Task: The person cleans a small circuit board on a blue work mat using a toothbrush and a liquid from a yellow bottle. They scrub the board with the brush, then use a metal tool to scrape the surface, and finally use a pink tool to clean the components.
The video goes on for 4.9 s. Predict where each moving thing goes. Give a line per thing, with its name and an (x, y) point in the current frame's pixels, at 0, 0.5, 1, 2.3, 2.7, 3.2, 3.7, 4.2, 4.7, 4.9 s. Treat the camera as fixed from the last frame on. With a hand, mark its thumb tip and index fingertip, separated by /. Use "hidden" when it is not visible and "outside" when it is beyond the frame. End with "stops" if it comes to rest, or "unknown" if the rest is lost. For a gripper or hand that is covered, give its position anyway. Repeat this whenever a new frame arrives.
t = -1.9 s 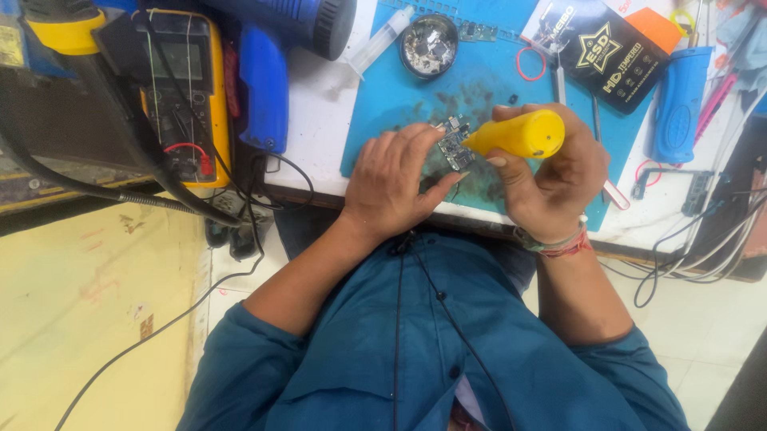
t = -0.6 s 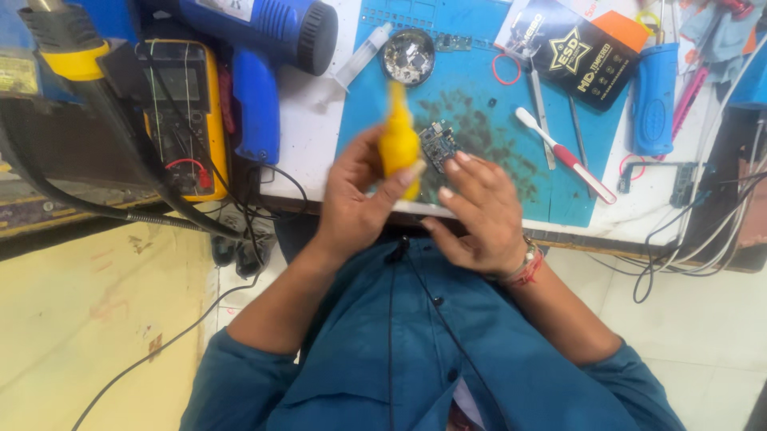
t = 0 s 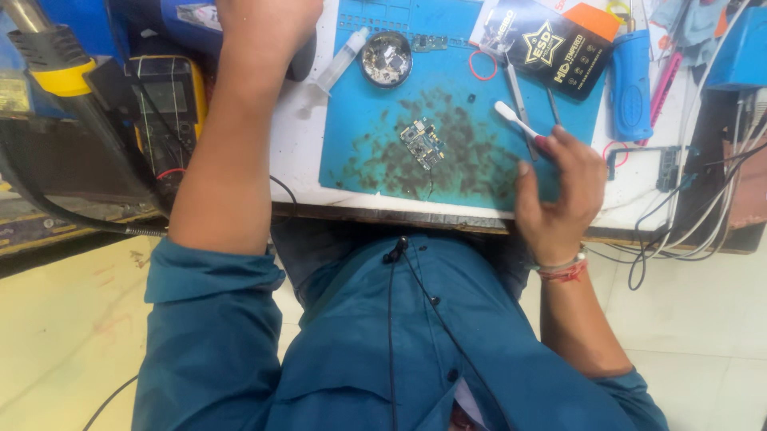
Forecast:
red and white toothbrush: (539, 140) (530, 121) (440, 159) (435, 141) (467, 145) (466, 113) (459, 122) (460, 131) (468, 151) (466, 142)
right hand: (527, 166)/(548, 142) (531, 138)/(537, 128) (454, 176)/(436, 160) (451, 171)/(437, 153) (473, 173)/(453, 161) (470, 157)/(444, 144) (471, 161)/(443, 148) (454, 168)/(435, 150) (447, 167)/(433, 154) (448, 174)/(434, 159)

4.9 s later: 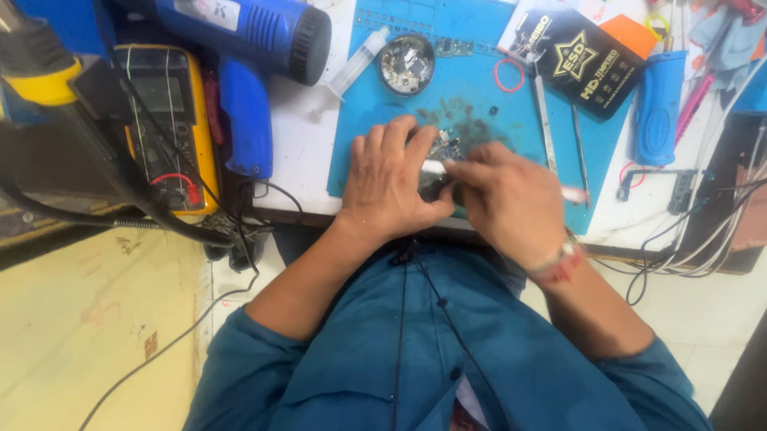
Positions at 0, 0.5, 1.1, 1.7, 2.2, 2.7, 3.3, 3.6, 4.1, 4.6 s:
red and white toothbrush: (503, 181) (504, 183) (503, 186) (509, 199) (505, 176) (506, 157) (506, 141) (507, 157) (512, 155) (529, 152)
right hand: (462, 188)/(448, 172) (472, 175)/(458, 158) (470, 181)/(455, 158) (468, 182)/(454, 160) (476, 182)/(458, 161) (479, 164)/(458, 144) (484, 159)/(460, 141) (488, 171)/(460, 154) (495, 175)/(469, 157) (498, 174)/(466, 159)

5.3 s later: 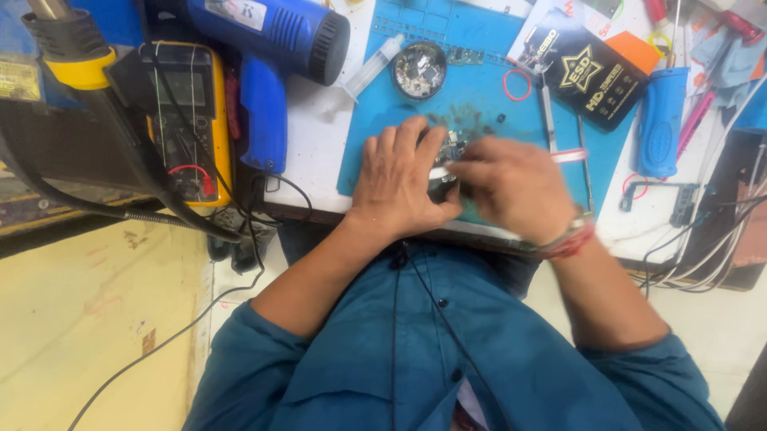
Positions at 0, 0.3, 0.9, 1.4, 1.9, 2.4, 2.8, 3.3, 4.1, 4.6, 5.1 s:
red and white toothbrush: (508, 164) (510, 162) (509, 168) (526, 169) (518, 161) (522, 149) (527, 145) (520, 153) (528, 163) (559, 173) (545, 183)
small circuit board: (449, 153) (449, 155) (451, 152) (454, 151) (450, 152) (452, 153) (454, 157) (453, 156) (453, 153) (457, 163) (470, 153)
left hand: (451, 192)/(442, 131) (451, 193)/(440, 132) (453, 188)/(442, 127) (452, 190)/(442, 129) (453, 191)/(443, 129) (455, 190)/(444, 128) (455, 191)/(444, 128) (454, 194)/(443, 130) (451, 191)/(439, 130) (460, 189)/(435, 141) (451, 189)/(457, 128)
right hand: (484, 183)/(462, 164) (487, 179)/(462, 160) (475, 171)/(461, 163) (475, 166)/(461, 157) (485, 170)/(469, 158) (489, 165)/(474, 154) (494, 161)/(474, 152) (482, 169)/(464, 159) (483, 173)/(465, 164) (539, 156)/(538, 153) (504, 175)/(507, 167)

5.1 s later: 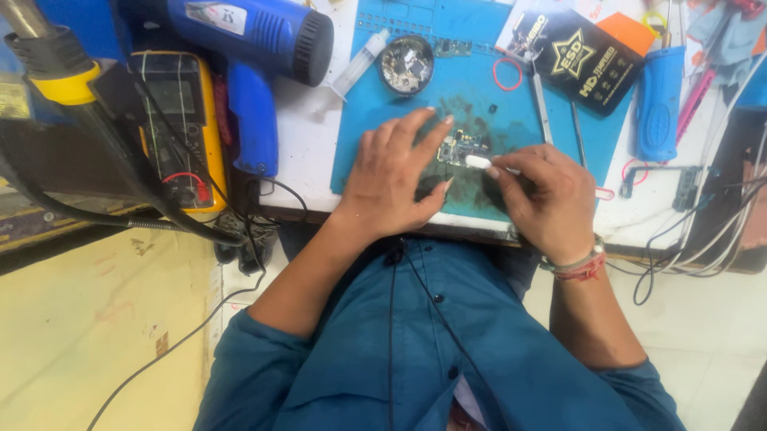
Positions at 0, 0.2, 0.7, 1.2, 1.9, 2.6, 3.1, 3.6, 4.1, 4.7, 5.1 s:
red and white toothbrush: (538, 177) (547, 179) (528, 169) (538, 161) (533, 162) (509, 163) (518, 169) (537, 183) (512, 179) (509, 184) (510, 188)
small circuit board: (461, 150) (465, 155) (448, 162) (448, 162) (444, 164) (438, 167) stops
left hand: (444, 186)/(447, 126) (449, 179)/(455, 132) (434, 187)/(445, 145) (432, 187)/(447, 147) (428, 191)/(443, 148) (428, 191)/(443, 148) (429, 189)/(444, 145) (438, 198)/(423, 162) (443, 195)/(442, 143) stops
right hand: (496, 170)/(499, 163) (499, 171)/(504, 165) (474, 174)/(482, 169) (469, 171)/(481, 165) (470, 171)/(483, 166) (461, 172)/(472, 166) (456, 171)/(469, 167) (496, 164)/(505, 163) (454, 175)/(470, 174) stops

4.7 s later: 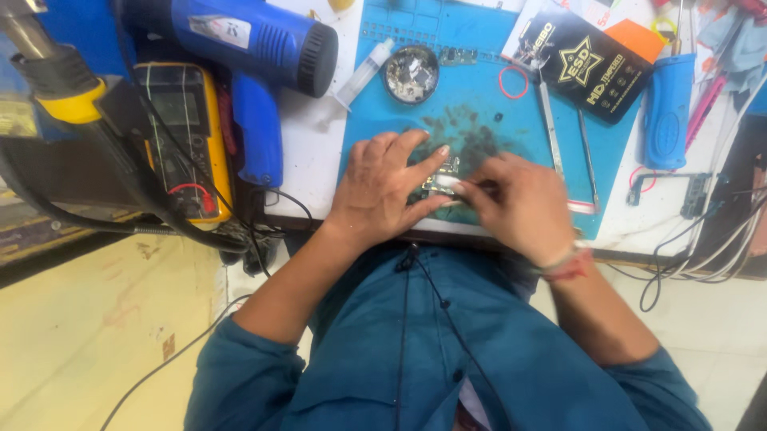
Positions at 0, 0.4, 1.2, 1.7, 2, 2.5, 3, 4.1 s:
red and white toothbrush: (513, 194) (514, 198) (530, 191) (510, 187) (512, 191) (503, 185) (505, 191) (509, 185)

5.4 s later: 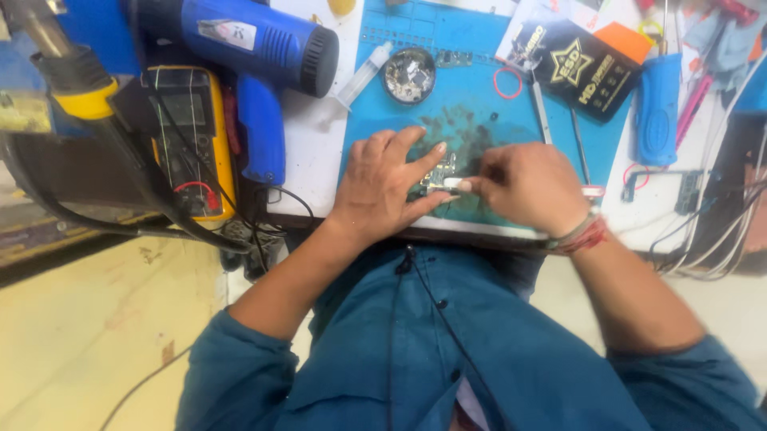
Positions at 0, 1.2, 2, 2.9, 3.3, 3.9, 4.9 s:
right hand: (457, 181)/(477, 179) (456, 181)/(481, 177) (453, 177)/(482, 178) (460, 178)/(488, 179) (464, 182)/(493, 183) (453, 177)/(484, 181) (449, 175)/(479, 173)

